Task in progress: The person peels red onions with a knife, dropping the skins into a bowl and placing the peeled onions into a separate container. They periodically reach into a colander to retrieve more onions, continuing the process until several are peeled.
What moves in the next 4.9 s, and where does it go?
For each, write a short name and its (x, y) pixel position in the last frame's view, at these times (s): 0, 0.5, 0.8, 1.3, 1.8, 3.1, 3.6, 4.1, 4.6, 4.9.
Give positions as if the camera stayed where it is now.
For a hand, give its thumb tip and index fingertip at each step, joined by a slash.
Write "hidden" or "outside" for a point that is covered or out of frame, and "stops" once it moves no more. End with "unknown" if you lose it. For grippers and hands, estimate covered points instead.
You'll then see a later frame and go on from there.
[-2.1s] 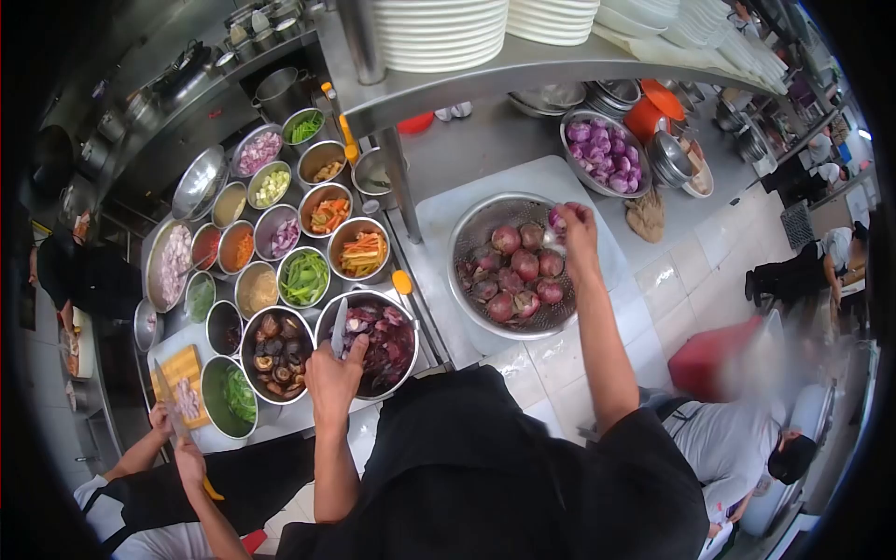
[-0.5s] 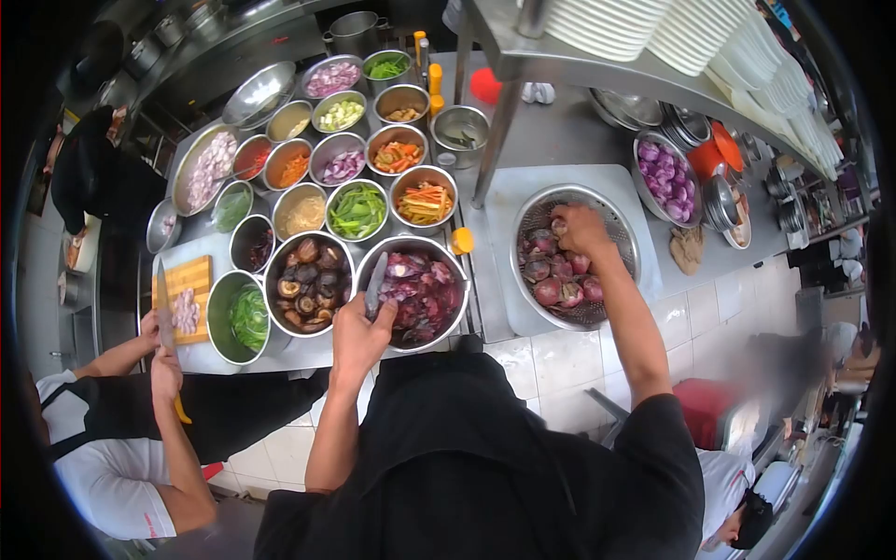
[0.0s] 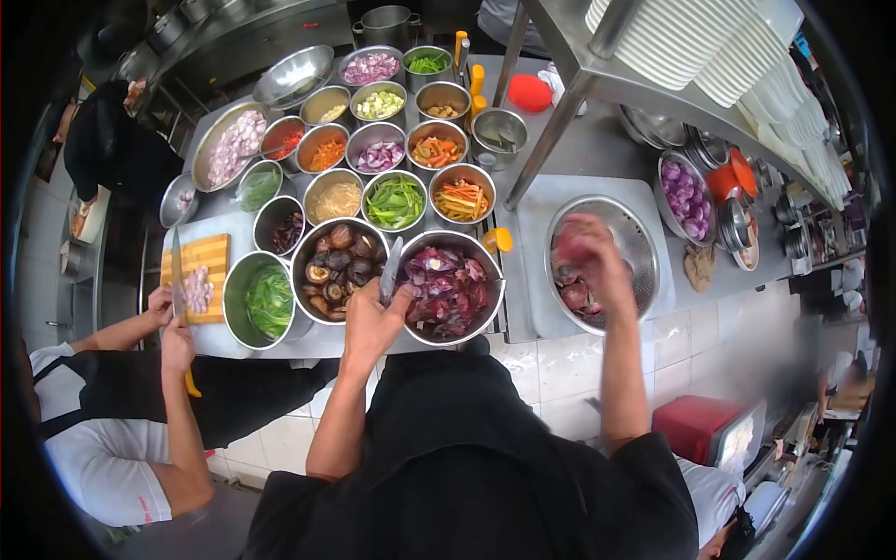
small paring knife: (389, 274) (378, 276) (384, 276) (425, 281) (437, 285) (443, 280) (438, 272) (432, 273) (437, 280) (445, 288)
large red onion: (571, 244) (439, 279) (454, 278) (467, 280) (466, 292) (464, 292) (477, 267) (495, 260) (491, 276) (481, 284)
left hand: (406, 284)/(398, 292) (397, 284)/(389, 300) (404, 284)/(399, 294) (458, 308)/(435, 295) (468, 320)/(430, 295) (457, 293)/(452, 291) (452, 281)/(444, 279) (447, 289)/(413, 293) (463, 301)/(427, 298) (472, 317)/(438, 299)
right hand: (582, 236)/(567, 218) (429, 279)/(428, 276) (459, 255)/(437, 257) (475, 244)/(449, 260) (475, 253)/(449, 262) (474, 263)/(442, 267) (488, 233)/(476, 252) (523, 232)/(490, 238) (513, 245)/(481, 253) (501, 251)/(472, 259)

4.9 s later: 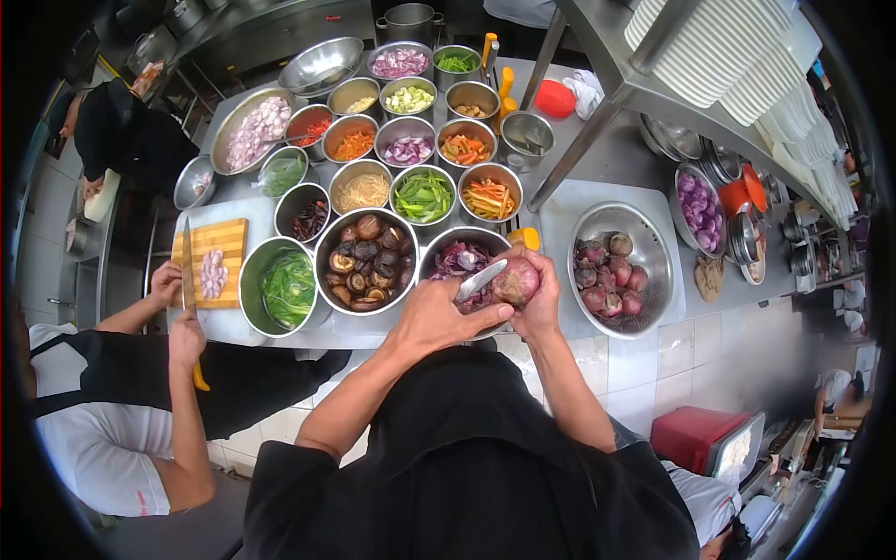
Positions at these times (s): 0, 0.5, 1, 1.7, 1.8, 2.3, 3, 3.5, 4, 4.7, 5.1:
small paring knife: (476, 283) (486, 284) (473, 298) (472, 262) (468, 259) (504, 294) (464, 268) (476, 273) (482, 280) (478, 262) (467, 257)
large red onion: (514, 280) (496, 297) (495, 292) (497, 270) (495, 270) (503, 257) (519, 255) (514, 262) (513, 264) (494, 269) (495, 280)
left hand: (503, 312)/(467, 294) (507, 326)/(461, 290) (502, 316)/(474, 303) (484, 271)/(473, 276) (482, 268)/(469, 271) (509, 302)/(491, 301) (464, 276)/(434, 286) (502, 293)/(467, 295) (502, 295)/(471, 301) (489, 272)/(485, 279) (481, 264)/(478, 278)
right hand: (534, 249)/(505, 256) (509, 261)/(488, 277) (509, 259)/(486, 275) (509, 246)/(492, 250) (507, 241)/(494, 251) (520, 227)/(500, 241) (547, 230)/(510, 235) (538, 236)/(504, 235) (538, 242)/(505, 233) (517, 253)/(490, 240) (506, 255)/(483, 254)

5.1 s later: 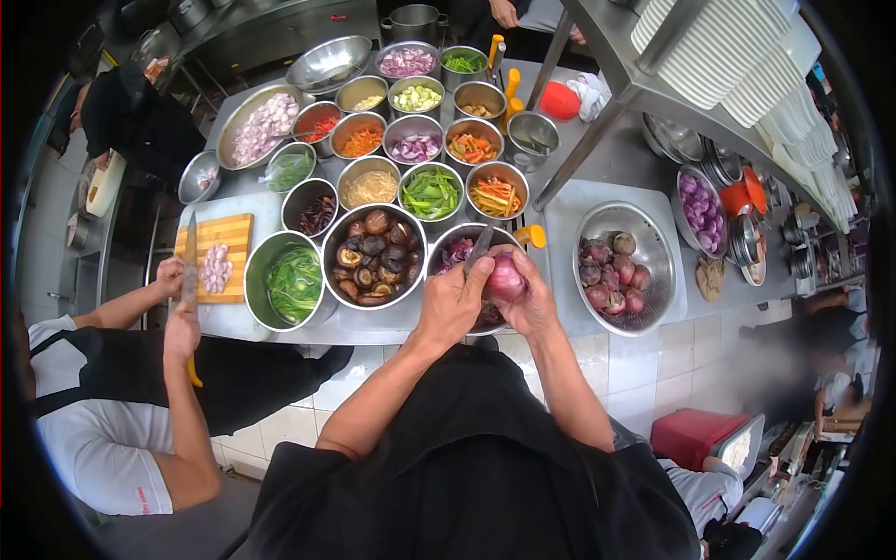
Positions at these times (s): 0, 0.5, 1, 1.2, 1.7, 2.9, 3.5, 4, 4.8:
small paring knife: (477, 251) (495, 274) (477, 261) (468, 262) (487, 269) (509, 295) (464, 257) (485, 256) (481, 244)
large red onion: (504, 274) (515, 264) (528, 262) (526, 262) (512, 269) (507, 250) (522, 254) (512, 255) (503, 257)
left hand: (491, 257)/(487, 272) (508, 285)/(497, 291) (473, 269)/(451, 286) (477, 277)/(449, 286) (508, 292)/(489, 287) (516, 305)/(493, 310) (481, 289)/(454, 282) (510, 280)/(490, 283) (490, 250)/(489, 265)
right hand: (515, 249)/(493, 248) (536, 237)/(519, 237) (551, 233)/(520, 237) (546, 233)/(516, 240) (529, 235)/(504, 238) (528, 220)/(513, 231) (533, 228)/(507, 235) (522, 227)/(499, 229) (513, 223)/(492, 234)

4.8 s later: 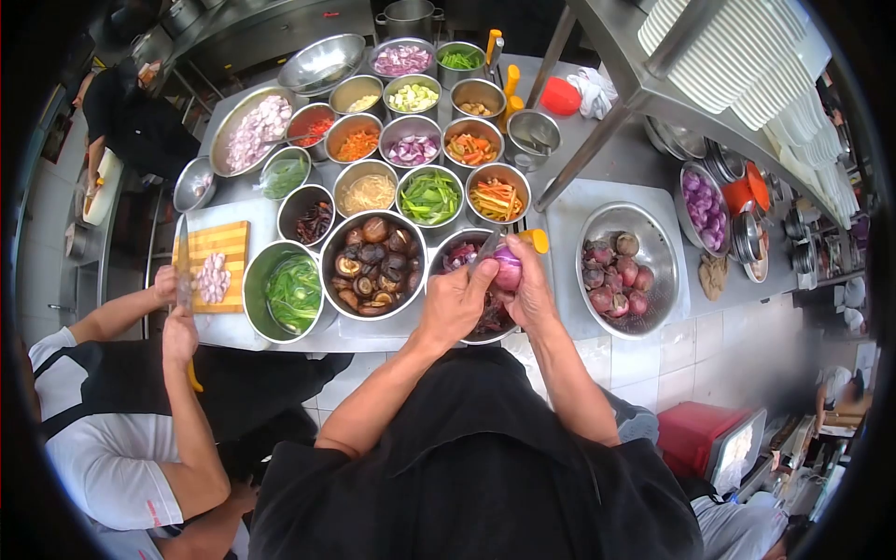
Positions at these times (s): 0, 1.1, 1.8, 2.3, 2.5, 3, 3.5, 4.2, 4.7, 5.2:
small paring knife: (483, 253) (503, 304) (476, 268) (490, 269) (491, 264) (480, 256) (497, 279) (488, 265) (517, 313) (468, 268)
large red onion: (505, 267) (517, 251) (522, 264) (513, 267) (504, 274) (500, 267) (515, 249) (495, 273) (511, 257) (524, 261)
left hand: (493, 261)/(492, 274) (514, 317)/(498, 318) (504, 295)/(477, 299) (515, 286)/(486, 300) (509, 272)/(487, 290) (490, 264)/(484, 274) (503, 296)/(493, 297) (500, 280)/(482, 281) (516, 321)/(493, 318) (482, 296)/(452, 289)
right hand: (515, 232)/(494, 243) (541, 221)/(506, 241) (531, 231)/(509, 244) (520, 234)/(500, 248) (513, 240)/(492, 251) (510, 233)/(495, 245) (546, 214)/(511, 234) (513, 225)/(494, 242) (538, 218)/(502, 244) (532, 230)/(513, 247)

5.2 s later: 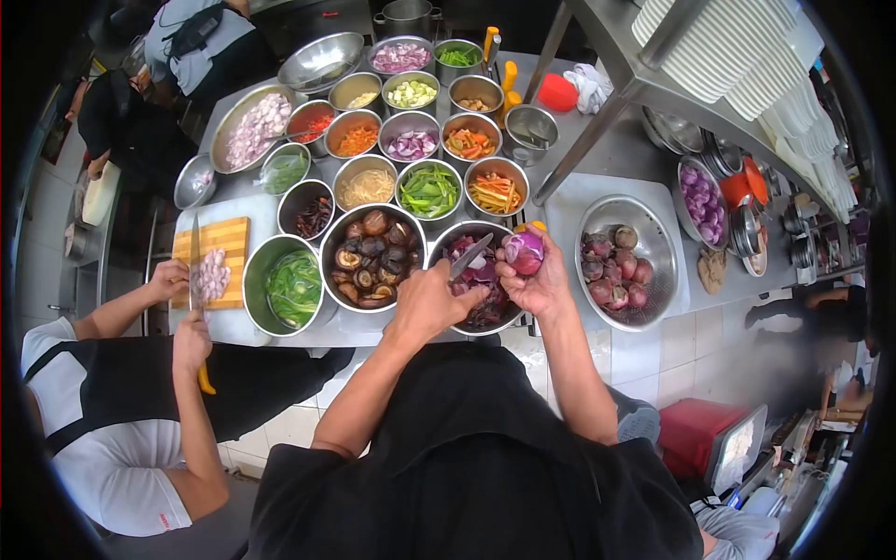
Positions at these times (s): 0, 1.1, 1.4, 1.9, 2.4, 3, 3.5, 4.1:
small paring knife: (468, 259) (486, 253) (504, 278) (473, 264) (490, 265) (492, 263) (486, 261) (476, 264)
large red onion: (524, 252) (502, 268) (503, 259) (533, 246) (519, 264) (505, 271) (504, 262) (526, 252)
left hand: (482, 286)/(451, 280) (496, 262)/(487, 278) (511, 285)/(501, 289) (478, 280)/(457, 287) (510, 292)/(488, 289) (507, 273)/(483, 290) (498, 270)/(485, 285) (484, 277)/(468, 288)
right hand: (531, 221)/(512, 238) (507, 234)/(493, 241) (515, 213)/(501, 229) (551, 214)/(523, 233) (526, 228)/(501, 240) (513, 235)/(489, 245) (512, 226)/(497, 242) (560, 217)/(526, 241)

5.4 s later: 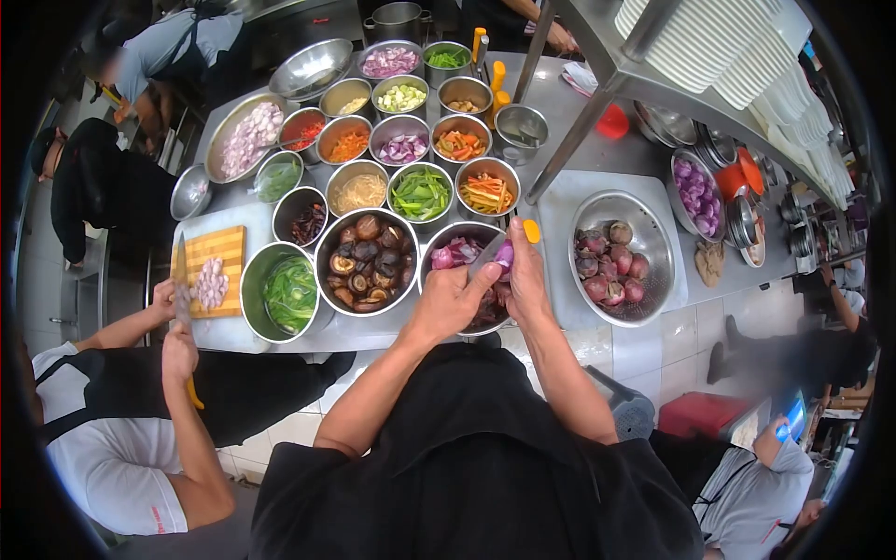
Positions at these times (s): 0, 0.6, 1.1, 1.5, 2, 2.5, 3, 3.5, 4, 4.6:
small paring knife: (484, 256) (455, 261) (526, 253) (534, 257) (528, 252) (505, 259) (502, 264) (486, 279) (483, 285) (499, 280)
large red onion: (501, 255) (547, 242) (673, 227) (693, 172) hidden hidden hidden hidden hidden hidden
brownish unpeeled red onion: (619, 232) (619, 232) (619, 232) (619, 232) (619, 232) (627, 222) (564, 253) (522, 278) (509, 292) (515, 287)
left hand: (497, 263)/(479, 293) (470, 289)/(439, 283) (547, 267)/(523, 276) (555, 270)/(533, 280) (548, 259)/(532, 274) (529, 268)/(512, 275) (530, 286)/(501, 289) (513, 312)/(483, 300) (514, 322)/(464, 305) (529, 314)/(493, 292)
right hand: (518, 218)/(495, 231) (561, 226)/(543, 223) (674, 215)/(675, 214) (693, 166)/(704, 162) (666, 198)/(667, 191) (622, 220)/(630, 212) (585, 225)/(552, 231) (546, 245)/(515, 252) (531, 257)/(503, 267) (535, 257)/(505, 262)

